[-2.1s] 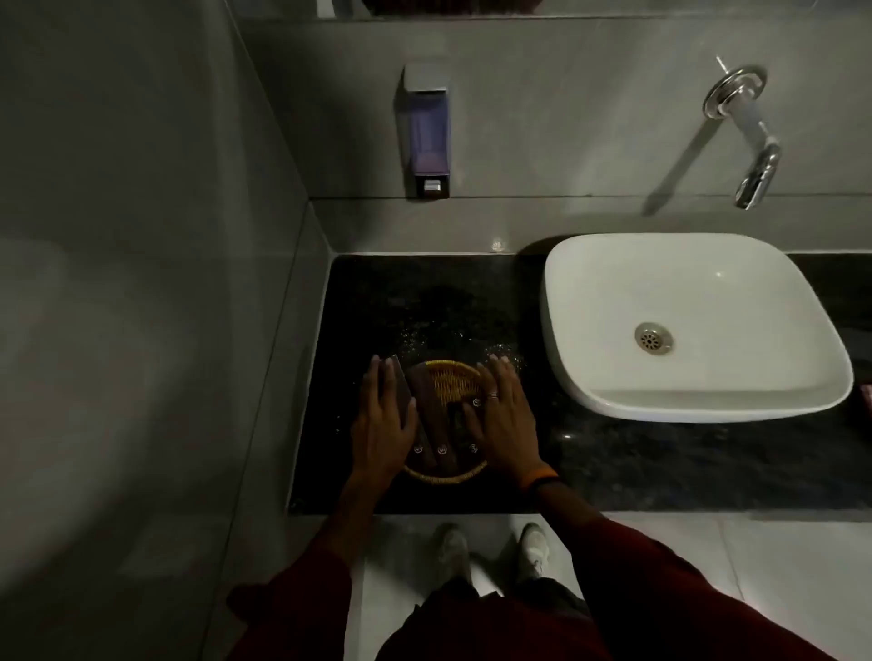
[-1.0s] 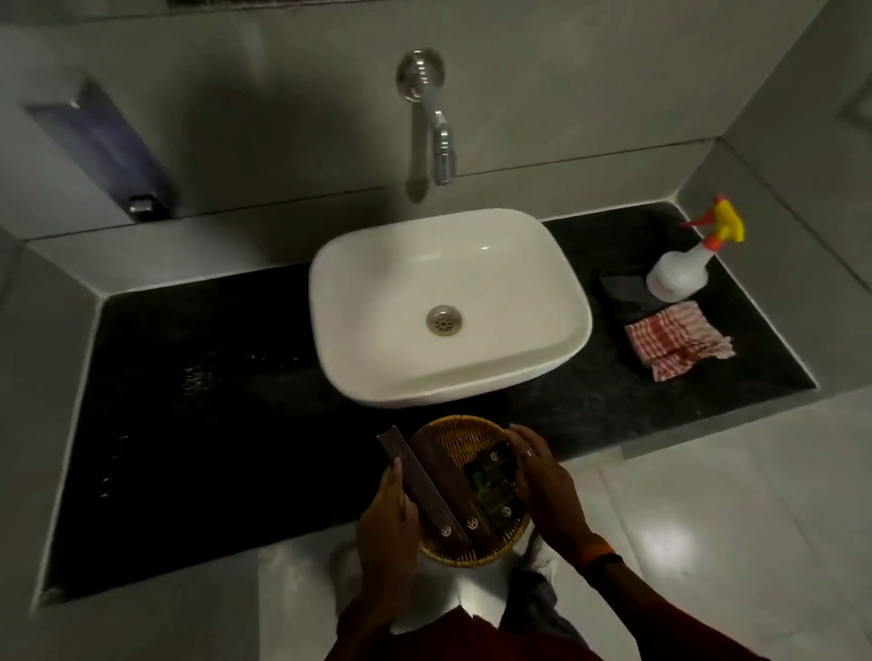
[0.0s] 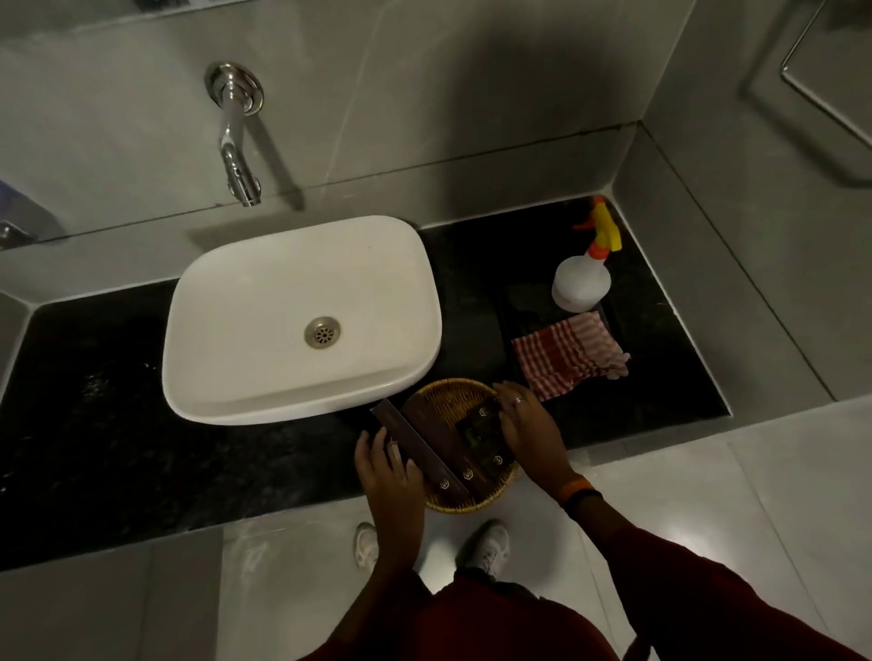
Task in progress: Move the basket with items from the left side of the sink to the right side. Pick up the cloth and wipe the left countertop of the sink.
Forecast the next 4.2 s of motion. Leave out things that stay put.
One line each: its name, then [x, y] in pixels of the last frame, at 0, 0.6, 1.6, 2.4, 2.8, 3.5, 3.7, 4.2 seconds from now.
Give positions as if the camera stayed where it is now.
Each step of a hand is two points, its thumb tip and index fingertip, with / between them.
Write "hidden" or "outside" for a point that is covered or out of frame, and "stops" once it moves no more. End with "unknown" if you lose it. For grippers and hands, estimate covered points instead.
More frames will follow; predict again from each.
red and white checked cloth: [570, 354] [564, 358] [443, 340] [250, 465] [267, 460] [222, 364] [208, 358] [194, 367]
left hand: [411, 464]/[388, 435] [542, 357]/[542, 331] [417, 356]/[422, 340] [144, 488]/[157, 455] [111, 473]/[101, 447] [121, 476]/[106, 446] [121, 476]/[104, 444] [127, 374]/[135, 345]
right hand: [502, 411]/[497, 386] [570, 348]/[588, 320] [437, 343]/[435, 326] [172, 489]/[205, 450] [146, 448]/[209, 435] [125, 386]/[146, 343] [110, 383]/[133, 342] [152, 429]/[182, 396]

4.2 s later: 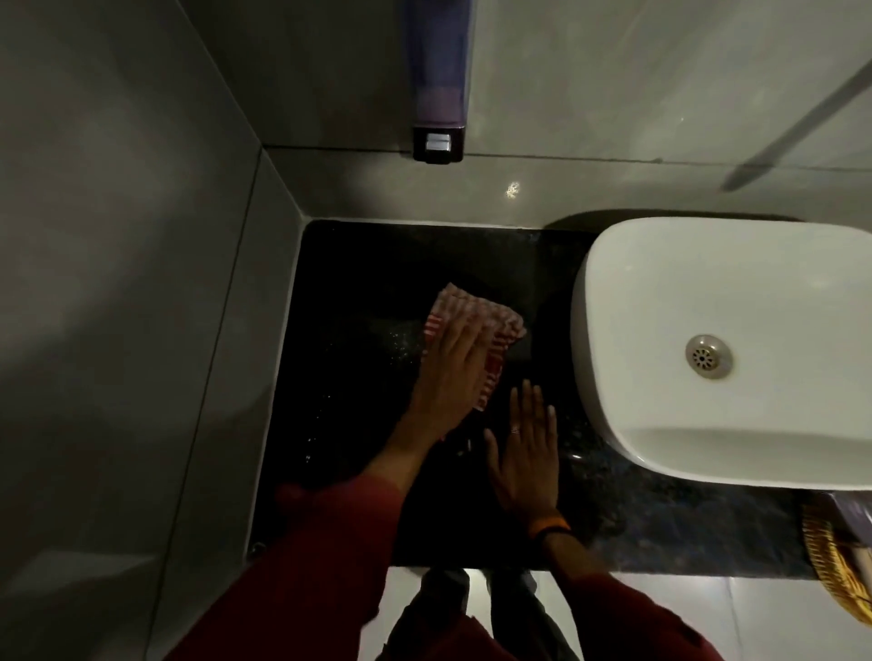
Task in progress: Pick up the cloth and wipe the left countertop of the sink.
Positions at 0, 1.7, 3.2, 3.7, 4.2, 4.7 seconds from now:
red and white checked cloth: [471, 341] [345, 536] [444, 433] [448, 338] stops
left hand: [481, 360]/[487, 323] [354, 501]/[302, 505] [395, 423]/[391, 412] [423, 339]/[419, 303] [555, 405]/[550, 354] outside
right hand: [492, 431]/[520, 395] [490, 439]/[510, 401] [491, 416]/[486, 416] [469, 343]/[480, 314] [574, 423]/[575, 381] outside

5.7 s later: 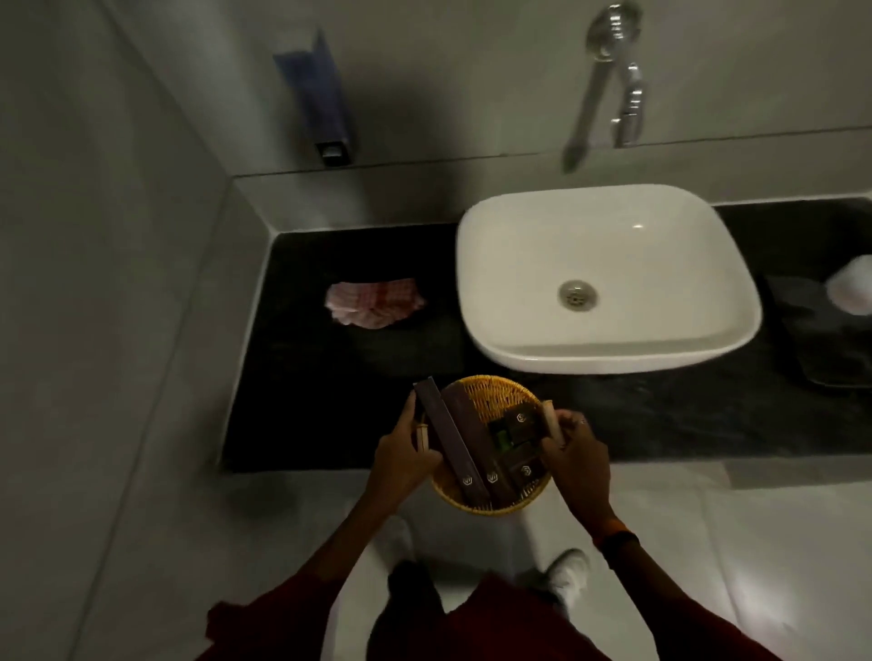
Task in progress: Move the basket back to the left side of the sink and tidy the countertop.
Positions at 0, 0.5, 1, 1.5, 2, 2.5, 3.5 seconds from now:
round wicker basket with toiletries: [486, 444] [388, 392] stops
red and white checked cloth: [373, 303] [373, 303] [373, 303] [373, 303] [374, 296] [565, 264] [867, 349]
left hand: [436, 457]/[411, 389] [336, 386]/[322, 335] [317, 317]/[297, 270] [344, 272]/[339, 235] [362, 292]/[362, 279] [529, 263]/[536, 230] [830, 359]/[825, 333]
right hand: [545, 441]/[548, 423] [419, 388]/[428, 373] [390, 307]/[416, 273] [385, 260]/[403, 228] [392, 288]/[402, 275] [602, 261]/[631, 229] outside

